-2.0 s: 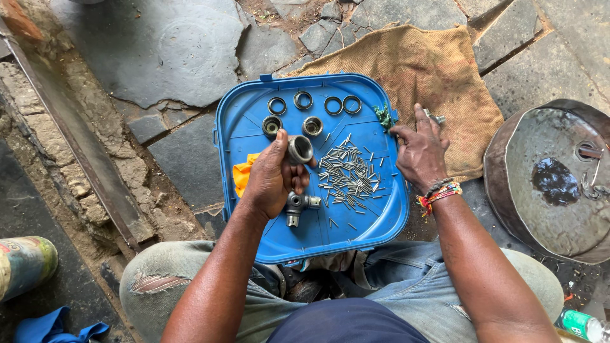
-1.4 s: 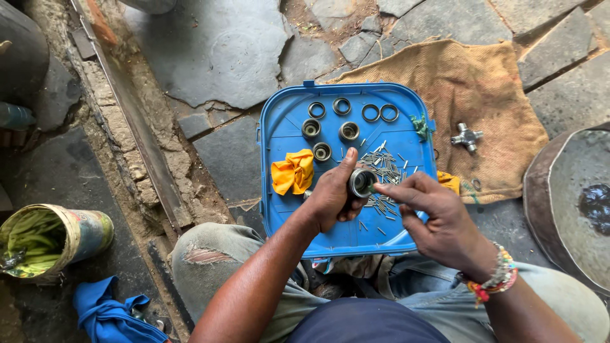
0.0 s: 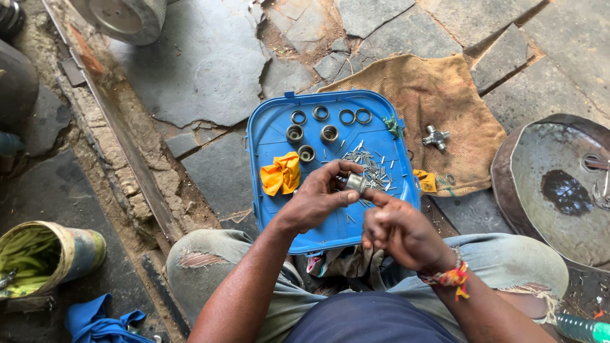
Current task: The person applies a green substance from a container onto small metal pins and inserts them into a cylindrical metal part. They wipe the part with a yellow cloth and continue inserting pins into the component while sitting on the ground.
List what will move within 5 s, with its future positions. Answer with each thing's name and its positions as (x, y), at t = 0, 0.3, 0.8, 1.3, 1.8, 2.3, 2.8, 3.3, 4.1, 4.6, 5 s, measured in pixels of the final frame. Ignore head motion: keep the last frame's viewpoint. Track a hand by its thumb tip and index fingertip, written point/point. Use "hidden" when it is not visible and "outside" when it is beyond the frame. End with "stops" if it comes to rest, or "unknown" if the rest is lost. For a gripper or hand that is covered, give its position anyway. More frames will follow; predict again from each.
cylindrical metal bearing cup: (356, 183) (361, 184) (364, 182) (356, 176) (329, 163) (342, 156) (343, 160) (345, 173) (351, 171) (359, 173) (350, 175)
left hand: (357, 194)/(361, 171) (357, 185)/(362, 169) (348, 178)/(367, 161) (359, 180)/(364, 166) (326, 148)/(331, 153) (335, 150)/(345, 143) (329, 138)/(339, 168) (339, 148)/(341, 179) (349, 168)/(353, 160) (354, 173)/(361, 160) (343, 146)/(348, 174)
right hand: (376, 214)/(354, 195) (392, 209)/(362, 191) (386, 205)/(364, 183) (370, 212)/(356, 187) (417, 154)/(410, 130) (404, 134)/(392, 124) (404, 172)/(386, 155) (371, 197)/(354, 178) (366, 204)/(348, 178) (372, 209)/(357, 180) (381, 198)/(370, 171)

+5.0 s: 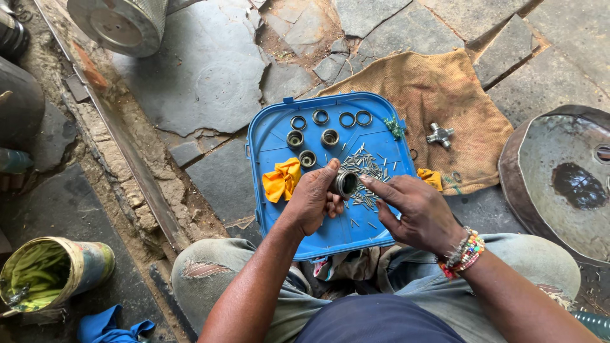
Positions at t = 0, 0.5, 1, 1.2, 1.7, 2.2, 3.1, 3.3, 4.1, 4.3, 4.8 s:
left hand: (337, 155)/(345, 182) (333, 154)/(341, 178) (345, 179)/(351, 167) (350, 185)/(351, 164) (337, 166)/(349, 176) (347, 177)/(353, 170) (322, 157)/(348, 185) (327, 156)/(345, 188) (333, 158)/(345, 180) stops
right hand: (379, 205)/(365, 178) (368, 215)/(356, 188) (365, 210)/(351, 185) (380, 199)/(350, 180) (370, 205)/(361, 181) (384, 202)/(362, 186) (375, 206)/(364, 182) (373, 209)/(351, 186) (362, 206)/(345, 184) (363, 220)/(348, 190) (358, 219)/(347, 188)

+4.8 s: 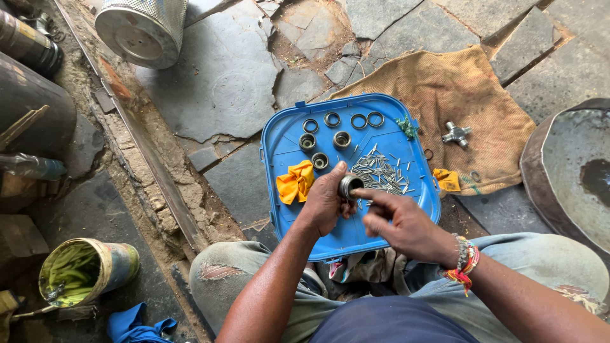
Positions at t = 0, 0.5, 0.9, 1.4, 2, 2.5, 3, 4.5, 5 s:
cylindrical metal bearing cup: (351, 187) (352, 192) (350, 180) (345, 189) (348, 183) (346, 182) (351, 183) (337, 185) (330, 185)
left hand: (339, 164)/(353, 183) (340, 167)/(353, 189) (338, 175)/(350, 165) (324, 169)/(350, 179) (331, 173)/(349, 170) (329, 171)/(347, 169) (342, 192)/(342, 171) (323, 163)/(336, 188) (315, 163)/(328, 184)
right hand: (365, 221)/(353, 191) (365, 222)/(356, 198) (372, 214)/(356, 185) (360, 221)/(350, 196) (353, 216)/(345, 185) (359, 222)/(351, 188) (357, 218)/(353, 184) (380, 211)/(372, 191) (407, 162)/(417, 129)

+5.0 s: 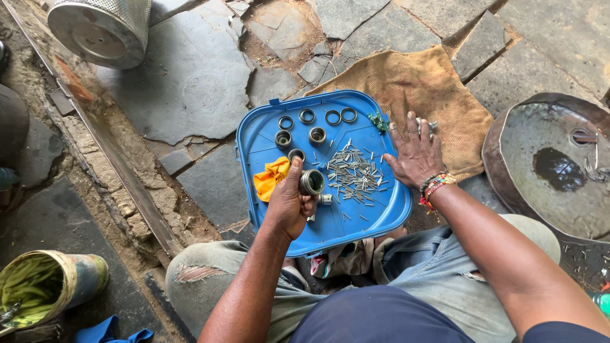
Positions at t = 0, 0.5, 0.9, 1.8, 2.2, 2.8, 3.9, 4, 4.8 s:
cylindrical metal bearing cup: (311, 182) (310, 182) (317, 180) (313, 172) (292, 162) (300, 163) (320, 176) (327, 180) (331, 183)
small bunch of metal pins: hidden hidden hidden hidden hidden hidden (362, 177) (356, 180) (351, 188)
left hand: (295, 160)/(309, 181) (295, 159)/(309, 178) (303, 162)/(315, 175) (295, 165)/(311, 167) (270, 154)/(289, 158) (281, 155)/(298, 156) (305, 163)/(322, 165) (312, 167)/(331, 169) (320, 171)/(334, 173)
right hand: (384, 157)/(392, 125) (384, 154)/(385, 130) (379, 170)/(360, 157) (377, 193)/(373, 171) (357, 191)/(368, 157) (348, 179)/(361, 150) (373, 171)/(361, 176) (370, 176)/(358, 180) (361, 186)/(353, 187)

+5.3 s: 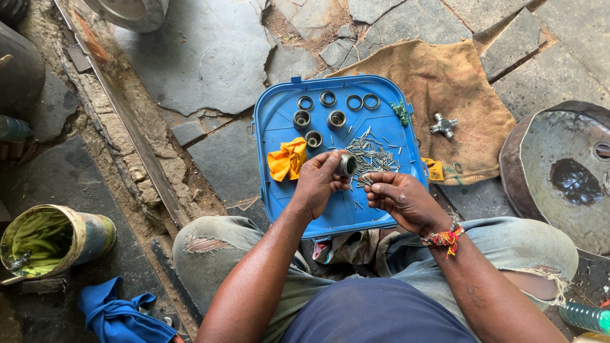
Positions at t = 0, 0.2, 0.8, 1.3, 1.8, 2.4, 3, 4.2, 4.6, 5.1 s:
cylindrical metal bearing cup: (346, 164) (333, 154) (332, 146) (344, 156) (364, 173) (363, 174) (361, 173) (360, 176) (363, 180) (358, 176)
small bunch of metal pins: (366, 180) (358, 184) (346, 185) (365, 169) (384, 173) (378, 172) hidden hidden hidden hidden
left hand: (335, 153)/(346, 154) (321, 146)/(333, 143) (311, 140)/(328, 135) (327, 145)/(342, 142) (344, 160)/(365, 153) (350, 165)/(362, 156) (351, 165)/(363, 157) (346, 162)/(363, 163) (350, 166)/(367, 166) (343, 162)/(363, 163)
right hand: (376, 185)/(367, 180) (371, 190)/(360, 185) (360, 188)/(349, 185) (375, 173)/(366, 171) (400, 172)/(391, 170) (383, 174)/(385, 174) (373, 173)/(381, 176) (388, 193)/(381, 176) (382, 202)/(375, 184) (386, 202)/(378, 181)

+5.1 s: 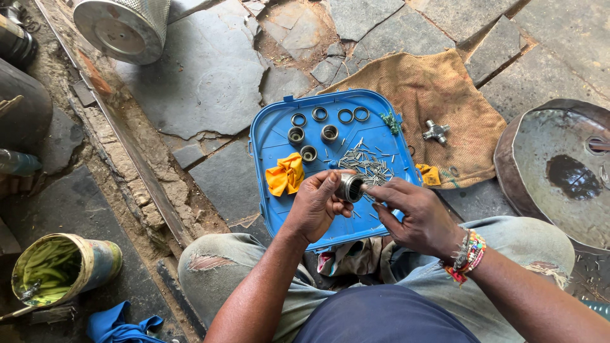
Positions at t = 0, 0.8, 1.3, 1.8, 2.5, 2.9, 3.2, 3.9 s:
cylindrical metal bearing cup: (349, 187) (353, 192) (352, 192) (351, 191) (324, 170) stops
left hand: (333, 174)/(353, 174) (342, 178)/(357, 179) (338, 177)/(355, 179) (337, 176)/(355, 177) (300, 154)/(324, 167) (303, 151)/(325, 164) stops
right hand: (376, 209)/(367, 190) (369, 211)/(361, 196) (370, 218)/(360, 197) (378, 216)/(362, 195) (413, 153)/(414, 139) (382, 167)/(389, 142) (376, 172)/(383, 144) (383, 161)/(390, 134)

